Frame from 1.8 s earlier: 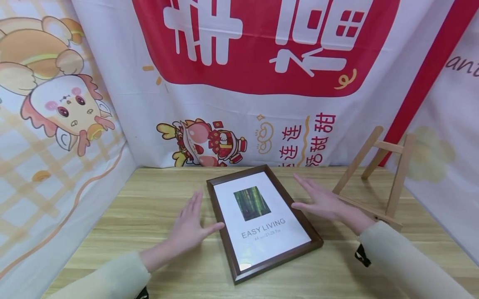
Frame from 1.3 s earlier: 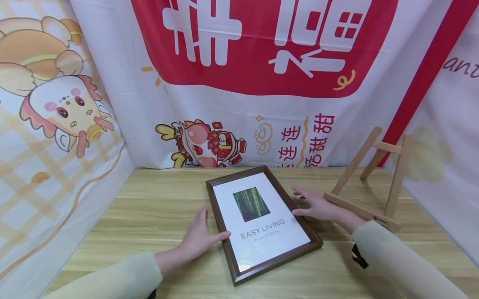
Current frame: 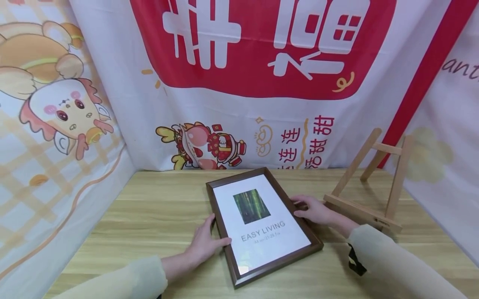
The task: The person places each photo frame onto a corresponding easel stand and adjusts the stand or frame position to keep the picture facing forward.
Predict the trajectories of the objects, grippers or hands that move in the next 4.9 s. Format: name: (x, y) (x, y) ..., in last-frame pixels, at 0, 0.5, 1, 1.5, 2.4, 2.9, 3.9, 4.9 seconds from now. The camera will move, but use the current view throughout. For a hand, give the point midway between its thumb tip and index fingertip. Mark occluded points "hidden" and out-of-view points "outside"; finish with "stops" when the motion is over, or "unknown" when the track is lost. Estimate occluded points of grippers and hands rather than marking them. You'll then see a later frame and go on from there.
brown wooden photo frame: (261, 223) (261, 223) (262, 224) (262, 224) (271, 199) (286, 176) (340, 153) (384, 141)
left hand: (218, 226) (218, 225) (219, 227) (219, 228) (227, 208) (237, 188) (281, 159) (315, 144)
right hand: (287, 204) (288, 202) (287, 205) (287, 206) (302, 186) (323, 171) (381, 173) (425, 171)

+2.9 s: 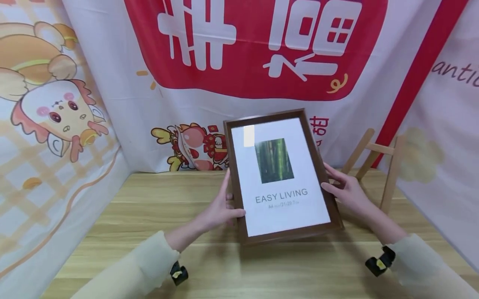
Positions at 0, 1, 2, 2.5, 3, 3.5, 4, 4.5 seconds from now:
brown wooden photo frame: (281, 176) (334, 153) (377, 141) (384, 146) (390, 151) (390, 152) stops
left hand: (233, 188) (277, 159) (310, 144) (316, 148) (321, 153) (321, 156) (318, 162) (317, 166)
right hand: (318, 171) (374, 173) (416, 170) (422, 176) (428, 180) (426, 181) (424, 177) (426, 183)

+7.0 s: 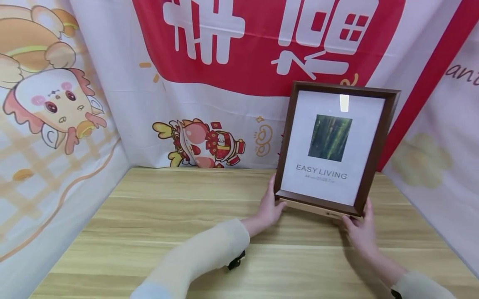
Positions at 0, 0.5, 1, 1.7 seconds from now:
brown wooden photo frame: (332, 148) (306, 146) (284, 146) (274, 146)
small wooden easel stand: (314, 210) (295, 209) (278, 210) (270, 210)
left hand: (276, 187) (256, 189) (239, 192) (231, 193)
right hand: (351, 205) (331, 201) (312, 199) (303, 197)

